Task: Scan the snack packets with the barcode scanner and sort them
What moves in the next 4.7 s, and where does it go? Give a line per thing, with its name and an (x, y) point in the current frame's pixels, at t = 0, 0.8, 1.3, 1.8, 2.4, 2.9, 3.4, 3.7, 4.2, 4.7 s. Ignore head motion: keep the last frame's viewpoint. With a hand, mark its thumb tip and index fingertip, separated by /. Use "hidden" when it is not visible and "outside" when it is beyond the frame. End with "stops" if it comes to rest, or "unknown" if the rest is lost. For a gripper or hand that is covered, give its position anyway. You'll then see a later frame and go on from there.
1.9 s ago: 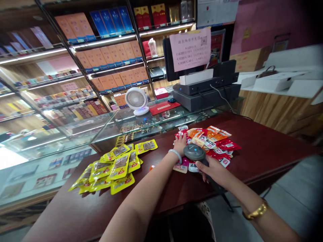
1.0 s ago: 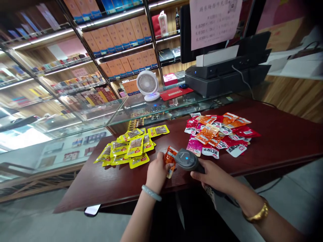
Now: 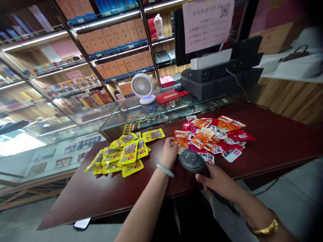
black barcode scanner: (198, 167) (190, 160) (193, 163) (189, 168) (183, 173) (184, 185) (190, 176) (190, 172) stops
yellow snack packet: (154, 135) (158, 135) (165, 146) (182, 141) stops
yellow snack packet: (129, 152) (129, 152) (129, 152) (129, 152) (134, 152) (157, 167) (166, 156) (185, 150) stops
yellow snack packet: (142, 147) (142, 147) (142, 147) (142, 147) (142, 147) (142, 147) (142, 147) (140, 147) (153, 152) (162, 146)
left hand: (176, 142)/(176, 140) (158, 139)/(152, 132) (160, 148)/(156, 143) (167, 144)/(160, 135) (132, 159)/(126, 158) (151, 173)/(148, 171) (161, 163)/(159, 160) (149, 151)/(143, 149) (149, 159)/(145, 155) (164, 153)/(161, 150)
right hand: (192, 176)/(192, 171) (184, 166)/(187, 167) (186, 170)/(189, 170) (183, 176)/(188, 177) (177, 183)/(182, 182) (178, 198)/(181, 189) (186, 186)/(188, 184) (186, 182)/(189, 182) (183, 180)/(188, 182) (183, 182)/(185, 179)

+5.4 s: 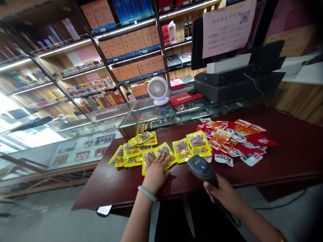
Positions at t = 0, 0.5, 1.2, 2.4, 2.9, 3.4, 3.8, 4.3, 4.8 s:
black barcode scanner: (205, 173) (207, 173) (200, 169) (191, 162) (167, 133) (170, 133) (178, 126) (175, 131) (175, 132)
yellow snack packet: (166, 154) (171, 155) (174, 155) (189, 144) hidden hidden hidden hidden hidden
yellow snack packet: (149, 160) (153, 158) (153, 158) (166, 153) (183, 155) stops
yellow snack packet: (143, 137) (143, 137) (143, 137) (143, 137) (143, 136) (147, 132) (159, 130) (167, 140) (167, 140)
left hand: (171, 166)/(171, 159) (171, 161)/(163, 148) (174, 161)/(169, 145) (161, 158)/(159, 157) (150, 137)/(150, 134) (147, 137)/(142, 134) (160, 137)/(155, 136) (152, 136)/(145, 134) (152, 141)/(149, 138)
right hand: (201, 181)/(201, 179) (202, 182)/(204, 182) (196, 175)/(200, 177) (187, 168)/(192, 173) (159, 133)/(166, 139) (166, 134)/(171, 138) (173, 127)/(178, 132) (171, 132)/(176, 136) (170, 132)/(175, 136)

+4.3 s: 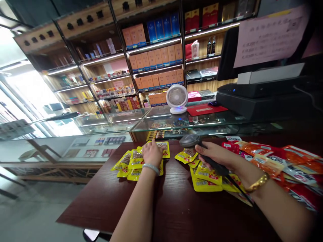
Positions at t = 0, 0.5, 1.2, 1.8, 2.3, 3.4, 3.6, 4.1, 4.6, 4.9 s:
black barcode scanner: (198, 146) (198, 147) (197, 147) (193, 152) (192, 154) (192, 153) (192, 153) (192, 154) (191, 156) (190, 157)
yellow snack packet: (162, 149) (170, 147) (184, 162) (184, 162) (184, 162) hidden hidden hidden hidden hidden
yellow snack packet: (148, 147) (148, 147) (148, 147) (160, 148) (175, 148) (190, 160) (190, 160) hidden hidden hidden
yellow snack packet: (157, 166) (157, 166) (157, 166) (157, 166) (157, 166) (164, 158) (165, 158) (166, 152) (179, 174) (179, 174)
yellow snack packet: hidden hidden hidden hidden hidden hidden hidden hidden (145, 156) (153, 159)
right hand: (194, 146)/(198, 152) (192, 146)/(196, 152) (192, 146)/(196, 153) (188, 151)/(194, 158) (188, 154)/(191, 160) (189, 153)/(195, 161) (189, 153)/(194, 160) (191, 155)/(195, 161) (189, 158)/(194, 164) (188, 160)/(194, 164)

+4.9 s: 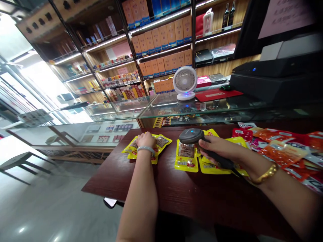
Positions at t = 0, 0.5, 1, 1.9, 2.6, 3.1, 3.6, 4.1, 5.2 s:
black barcode scanner: (199, 141) (200, 141) (199, 140) (200, 140) (201, 136) (203, 132) (200, 137) (199, 141) (195, 147)
yellow snack packet: (160, 143) (169, 139) (177, 133) (195, 144) (195, 144) (195, 144) hidden hidden hidden
yellow snack packet: hidden hidden (147, 142) (156, 129) (168, 132) (172, 133) (195, 176) stops
yellow snack packet: hidden hidden hidden (164, 155) (164, 155) (164, 155) (164, 155) (165, 144) (173, 144)
yellow snack packet: hidden hidden hidden hidden (137, 146) (137, 146) (137, 146) (137, 146) (131, 149)
left hand: (156, 138)/(150, 136) (167, 136)/(163, 134) (171, 126)/(171, 129) (153, 124)/(151, 124) (161, 122)/(159, 125) (165, 124)/(162, 126) (172, 131)/(168, 128) (165, 136)/(161, 135) (149, 137)/(140, 135)
right hand: (197, 143)/(202, 148) (196, 141)/(201, 147) (198, 141)/(202, 148) (197, 140)/(199, 146) (200, 138)/(202, 144) (203, 133)/(205, 141) (200, 139)/(203, 148) (197, 143)/(201, 149) (195, 150)/(201, 155)

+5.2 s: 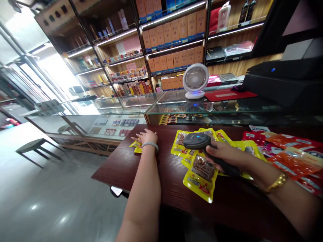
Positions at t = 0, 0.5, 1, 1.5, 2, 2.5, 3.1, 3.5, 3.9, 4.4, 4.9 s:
black barcode scanner: (204, 146) (204, 146) (205, 144) (208, 142) (208, 143) (209, 144) (208, 145) (207, 145) (208, 144) (209, 142) (212, 139)
yellow snack packet: (138, 143) (164, 144) (165, 142) (170, 133) (180, 149) (175, 141) (191, 150) stops
yellow snack packet: hidden hidden hidden hidden (147, 142) (144, 144) (142, 146) (158, 145) (169, 141) (176, 145) (168, 142)
left hand: (155, 133)/(147, 130) (167, 138)/(161, 135) (166, 139)/(162, 136) (169, 131)/(164, 131) (176, 134)/(172, 138) (170, 138)/(166, 139) (165, 130)/(162, 129) (160, 136)/(156, 135) (168, 123)/(165, 127) (178, 126)/(173, 129) (167, 126)/(164, 129)
right hand: (205, 149)/(209, 155) (205, 147)/(205, 153) (205, 146)/(204, 152) (208, 144)/(208, 150) (207, 144)/(208, 151) (209, 145)/(211, 152) (207, 147)/(210, 151) (205, 149)/(208, 152) (208, 146)/(210, 152) (210, 143)/(210, 149) (212, 141)/(214, 148)

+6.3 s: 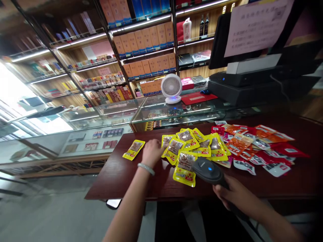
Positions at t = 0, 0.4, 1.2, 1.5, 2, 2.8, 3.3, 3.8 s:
black barcode scanner: (212, 176) (206, 174) (216, 181) (219, 187) (214, 187) (215, 184) (203, 175) (215, 181)
yellow snack packet: (185, 167) (185, 167) (191, 176) (185, 174) (147, 159) (146, 157) (146, 157) hidden
yellow snack packet: (174, 149) (174, 155) (142, 159) (142, 159) hidden hidden hidden hidden
yellow snack packet: (167, 143) (167, 143) (167, 143) (167, 143) (167, 143) (165, 148) (166, 159) (144, 151)
left hand: (163, 144)/(157, 144) (168, 159)/(162, 155) (184, 175)/(175, 170) (181, 178)/(175, 174) (147, 164)/(139, 163) (165, 156)/(160, 154) (165, 168)/(160, 166) (167, 160)/(157, 154)
right hand: (211, 185)/(216, 189) (206, 183)/(207, 185) (215, 192)/(219, 195) (219, 199)/(221, 201) (215, 200)/(218, 202) (214, 196)/(217, 198) (202, 186)/(203, 187) (215, 193)/(218, 197)

